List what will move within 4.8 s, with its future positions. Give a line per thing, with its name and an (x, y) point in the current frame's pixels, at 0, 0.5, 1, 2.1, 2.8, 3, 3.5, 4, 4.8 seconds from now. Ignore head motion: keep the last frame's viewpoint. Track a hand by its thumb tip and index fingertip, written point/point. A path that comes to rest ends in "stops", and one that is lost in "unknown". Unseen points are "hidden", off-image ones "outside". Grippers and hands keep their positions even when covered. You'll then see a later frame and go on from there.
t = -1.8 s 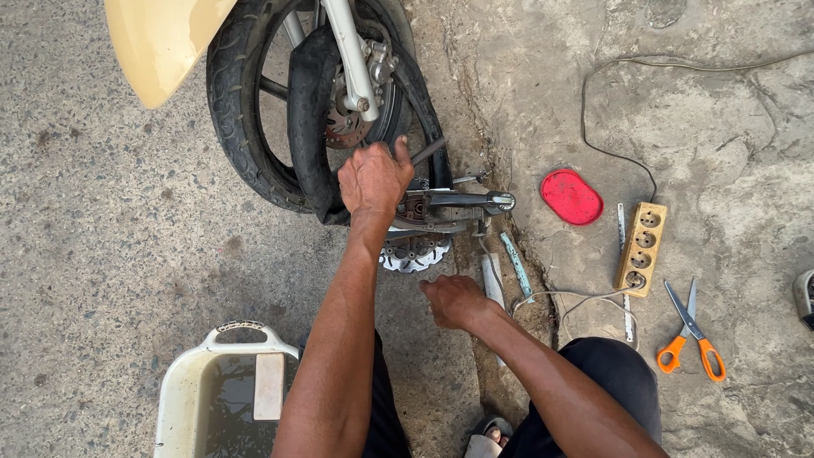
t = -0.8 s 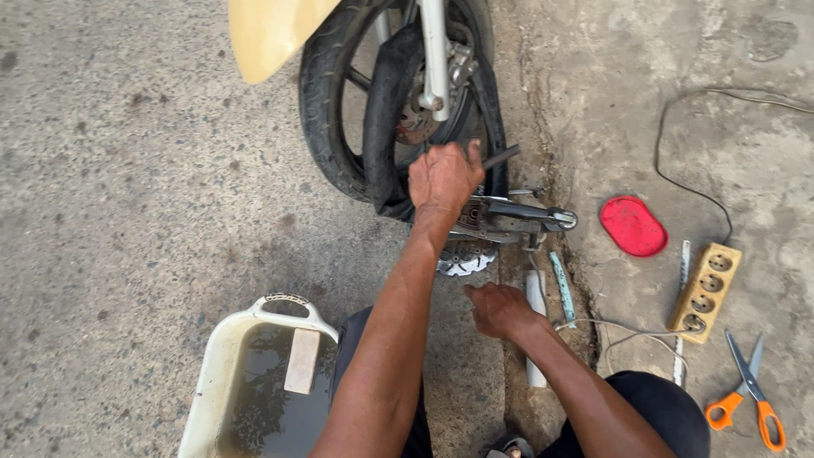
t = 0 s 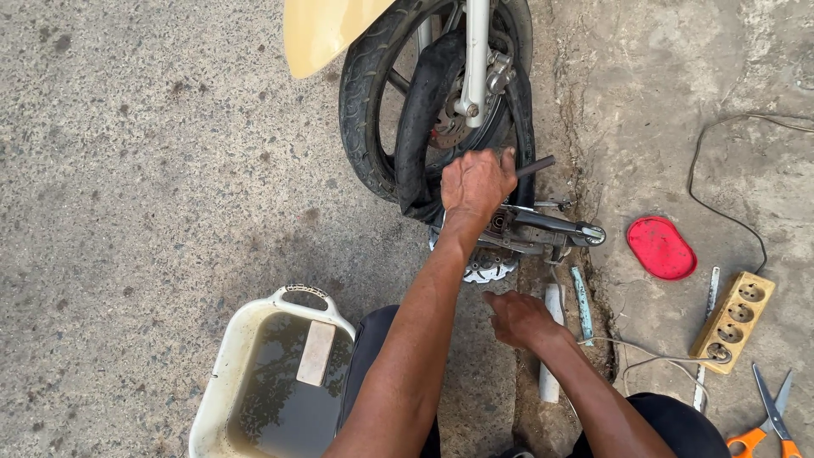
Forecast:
left hand: (510, 150)/(491, 170) (510, 151)/(492, 171) (510, 151)/(496, 173) (509, 152)/(492, 170) (510, 152)/(489, 172) (511, 152)/(488, 172) (521, 163)/(496, 175) (501, 153)/(478, 175) (477, 162)/(459, 170)
right hand: (498, 318)/(488, 296) (498, 320)/(490, 295) (496, 314)/(486, 286) (494, 317)/(488, 291) (496, 320)/(489, 293) (496, 322)/(489, 294) (496, 320)/(487, 290) (500, 314)/(488, 286) (510, 283)/(503, 257)

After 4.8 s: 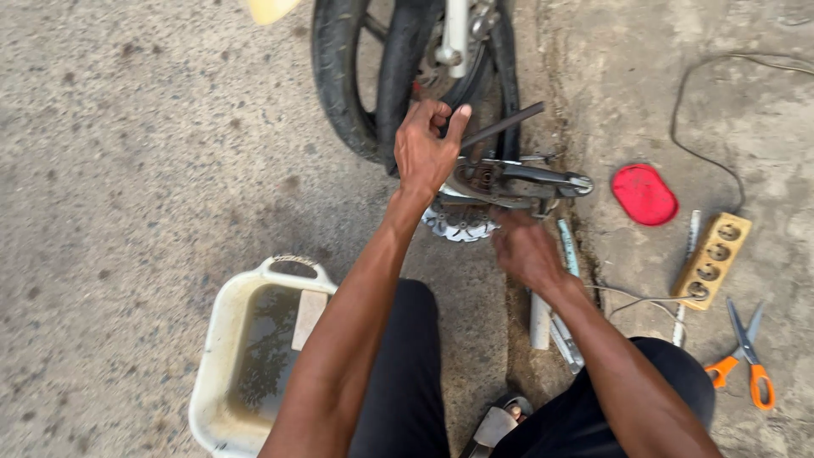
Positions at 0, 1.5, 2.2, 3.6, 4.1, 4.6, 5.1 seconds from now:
left hand: (465, 111)/(446, 121) (320, 383)/(317, 386) (323, 382)/(321, 379) (451, 155)/(454, 154) (423, 191)/(423, 187) (342, 343)/(328, 328) (514, 91)/(491, 92)
right hand: (502, 237)/(494, 211) (466, 128)/(472, 126) (465, 128)/(472, 123) (465, 129)/(472, 123) (465, 128)/(471, 123) (465, 129)/(469, 123) (466, 263)/(466, 224)

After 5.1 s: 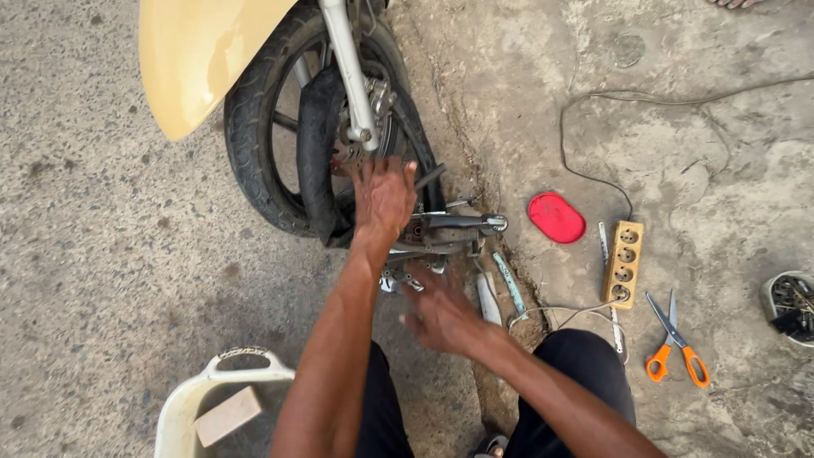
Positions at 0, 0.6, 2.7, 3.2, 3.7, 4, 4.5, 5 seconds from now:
left hand: (416, 160)/(398, 162) (395, 170)/(396, 183) (237, 412)/(234, 429) (226, 276)/(221, 290) (381, 158)/(369, 168) (402, 163)/(384, 177) (399, 164)/(383, 183) (394, 165)/(371, 176)
right hand: (411, 318)/(404, 281) (425, 347)/(420, 334) (442, 351)/(434, 332) (442, 350)/(429, 328) (446, 354)/(438, 337) (454, 354)/(446, 339) (448, 349)/(444, 333) (579, 331)/(571, 317)

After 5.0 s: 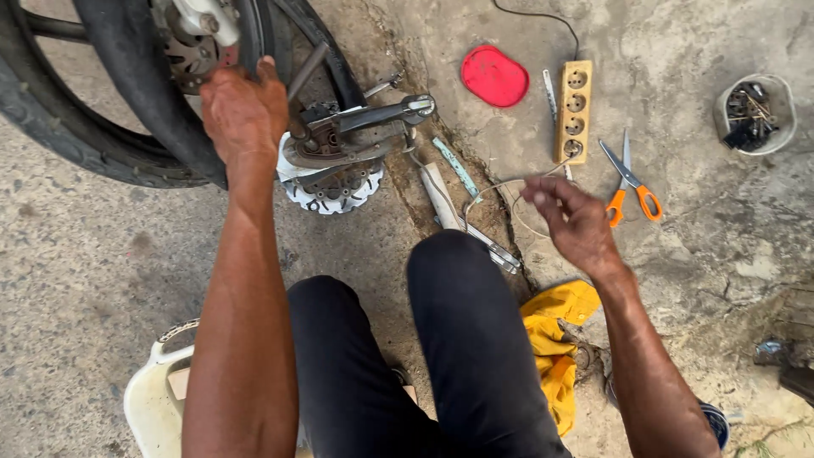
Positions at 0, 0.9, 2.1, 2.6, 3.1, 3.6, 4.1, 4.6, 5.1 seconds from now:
yellow cloth: (555, 341) (582, 317) (605, 311) stops
left hand: (264, 60)/(241, 84) (271, 62)/(252, 93) (202, 300)/(189, 293) (202, 304)/(157, 311) (177, 288)/(182, 308) (175, 290)/(183, 311) stops
right hand: (533, 209)/(523, 196) (596, 294)/(615, 283) (428, 236)/(425, 218) (209, 92)/(237, 72) (194, 90)/(262, 101) (194, 91)/(266, 114) (199, 93)/(266, 116) stops

